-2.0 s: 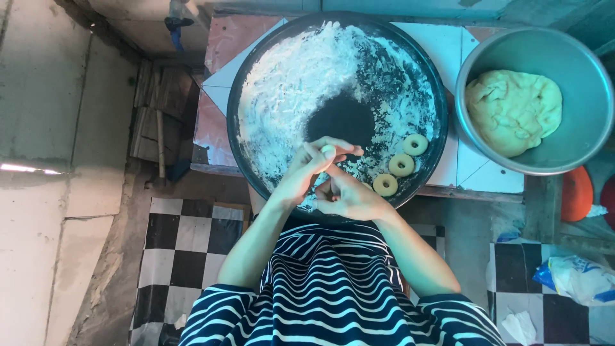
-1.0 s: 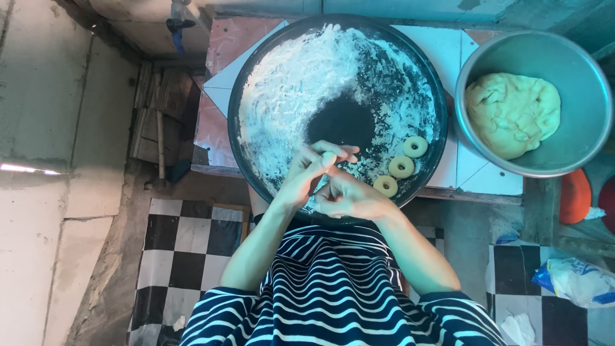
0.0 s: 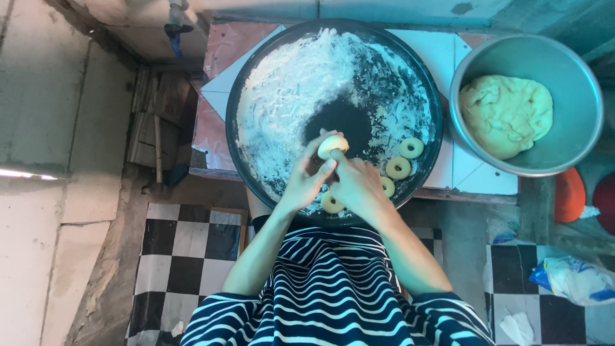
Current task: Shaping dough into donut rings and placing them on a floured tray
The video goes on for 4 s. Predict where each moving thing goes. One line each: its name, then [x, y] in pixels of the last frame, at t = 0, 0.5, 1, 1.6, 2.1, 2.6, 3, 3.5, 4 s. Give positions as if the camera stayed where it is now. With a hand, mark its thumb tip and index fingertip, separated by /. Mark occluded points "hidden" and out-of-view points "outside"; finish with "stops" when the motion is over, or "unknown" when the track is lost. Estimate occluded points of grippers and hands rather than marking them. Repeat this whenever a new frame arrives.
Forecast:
small pale dough ring: [332, 146] [327, 152] [325, 153] [325, 151] [323, 150] [326, 158] [339, 160] stops
left hand: [333, 159]/[334, 131] [332, 161]/[337, 134] [326, 160]/[329, 138] [304, 155]/[323, 136] [304, 159]/[320, 135] [332, 167]/[332, 132] [340, 169]/[348, 145] [347, 181]/[357, 144] [337, 158]/[344, 143]
right hand: [329, 179]/[330, 173] [330, 191]/[326, 160] [326, 188]/[327, 165] [330, 187]/[329, 162] [324, 188]/[326, 162] [327, 195]/[315, 161] [338, 206]/[324, 162] [345, 202]/[326, 160] [346, 198]/[327, 155]

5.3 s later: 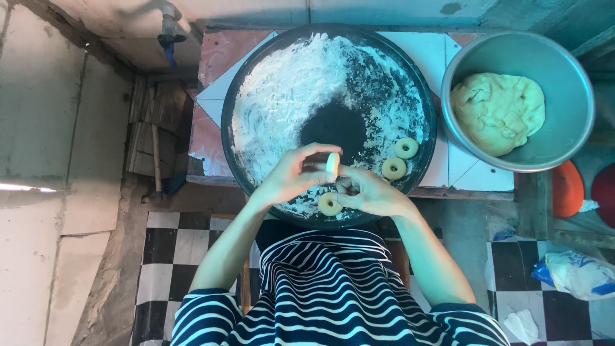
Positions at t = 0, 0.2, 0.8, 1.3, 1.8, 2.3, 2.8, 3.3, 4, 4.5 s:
small pale dough ring: [332, 165] [331, 162] [370, 120] [337, 130] [337, 131] [335, 142] [335, 149] [332, 159] [328, 132] [335, 130]
left hand: [336, 178]/[341, 151] [321, 153]/[331, 135] [321, 180]/[318, 167] [315, 182]/[314, 170] [315, 177]/[318, 167] [326, 120]/[335, 119] [326, 130]/[349, 127] [351, 176]/[355, 138] [293, 167]/[292, 159] [300, 166]/[301, 159]
right hand: [339, 197]/[318, 179] [339, 194]/[324, 179] [356, 131]/[358, 127] [336, 142]/[343, 130] [331, 144]/[339, 136] [362, 138]/[335, 144] [355, 147]/[328, 153] [349, 148]/[326, 160] [329, 146]/[336, 131] [326, 143]/[335, 139]

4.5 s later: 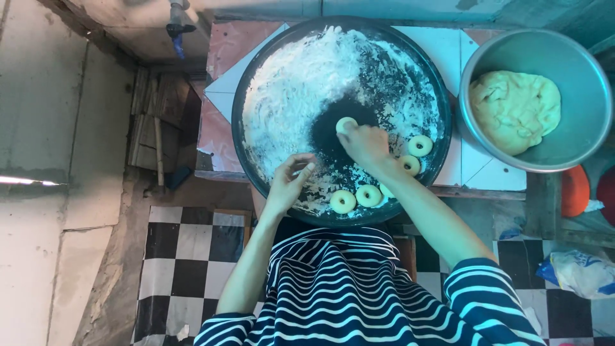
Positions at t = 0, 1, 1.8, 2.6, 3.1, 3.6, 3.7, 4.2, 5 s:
small pale dough ring: [346, 127] [344, 155] [339, 124] [355, 141] [355, 140] [355, 142] [357, 142] [355, 148] [358, 107]
left hand: [313, 164]/[314, 156] [346, 111]/[366, 106] [300, 147]/[305, 143] [361, 106]/[388, 89] [363, 116]/[373, 108] [356, 123]/[352, 144] [367, 147]/[364, 139] [371, 143]/[373, 121] [311, 146]/[311, 138]
right hand: [337, 140]/[346, 136] [359, 150]/[339, 156] [336, 142]/[341, 127] [386, 138]/[356, 146] [397, 135]/[345, 140] [400, 137]/[341, 144] [399, 137]/[340, 144] [387, 142]/[343, 151] [343, 128]/[351, 119]

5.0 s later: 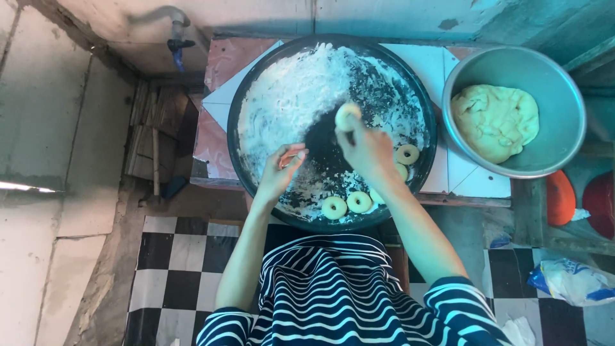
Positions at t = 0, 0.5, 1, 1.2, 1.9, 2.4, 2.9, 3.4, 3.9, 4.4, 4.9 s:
small pale dough ring: [348, 117] [334, 138] [326, 153] [330, 155] [339, 163] [362, 113] [331, 137] [336, 142] [341, 155] [331, 158] [274, 167]
left hand: [303, 153]/[304, 145] [303, 161]/[307, 155] [307, 141]/[335, 140] [312, 143]/[332, 140] [333, 138]/[352, 122] [311, 143]/[313, 137] [302, 166]/[302, 160] [324, 135]/[335, 141] [350, 155]/[349, 148] [331, 158]/[334, 149] [250, 159]/[276, 149]
right hand: [334, 137]/[342, 128] [330, 154]/[333, 142] [332, 153]/[327, 154] [346, 152]/[352, 139] [369, 155]/[336, 163] [344, 129]/[353, 125] [329, 154]/[332, 142] [356, 135]/[340, 145] [367, 150]/[338, 162] [335, 165]/[323, 167] [297, 127]/[292, 116]

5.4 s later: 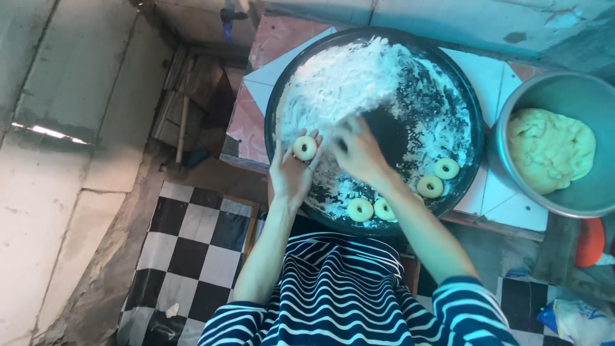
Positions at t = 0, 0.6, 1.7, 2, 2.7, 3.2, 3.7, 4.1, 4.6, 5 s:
small pale dough ring: [305, 148] [356, 155] [388, 167] [394, 168] [391, 171] [389, 168] [379, 158] [373, 153] [379, 168] [395, 160]
left hand: [277, 139]/[305, 130] [345, 144]/[357, 153] [401, 186]/[406, 146] [398, 191]/[408, 158] [402, 192]/[406, 163] [395, 180]/[402, 148] [377, 153]/[386, 145] [342, 139]/[373, 137] [377, 150]/[391, 141] [372, 147]/[384, 153]
right hand: [330, 145]/[329, 141] [380, 163]/[353, 158] [430, 166]/[370, 164] [435, 165]/[371, 175] [418, 167]/[371, 178] [411, 169]/[364, 187] [379, 191]/[378, 178] [368, 181]/[370, 161] [420, 168]/[371, 173] [419, 164]/[386, 153]

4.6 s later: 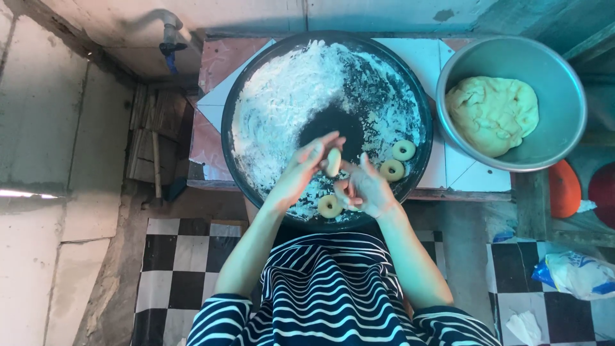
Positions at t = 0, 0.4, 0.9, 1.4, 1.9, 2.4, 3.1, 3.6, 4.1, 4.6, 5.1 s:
small pale dough ring: [332, 161] [347, 151] [343, 155] [330, 133] [332, 132] [315, 150] [329, 152] [337, 161] [340, 165] [343, 164] [345, 160]
left hand: [322, 144]/[338, 134] [320, 143]/[337, 146] [319, 147]/[334, 133] [294, 150]/[301, 145] [299, 151]/[305, 147] [311, 142]/[317, 135] [311, 147]/[324, 135] [344, 161]/[346, 151] [345, 171]/[342, 159] [347, 172]/[344, 158] [350, 174]/[348, 154]
right hand: [369, 153]/[329, 168] [366, 150]/[340, 146] [342, 159]/[333, 165] [330, 155]/[334, 141] [331, 144]/[335, 138] [337, 152]/[331, 143] [352, 151]/[327, 154] [370, 154]/[329, 161] [373, 157]/[328, 177] [375, 156]/[324, 171] [372, 156]/[361, 193]

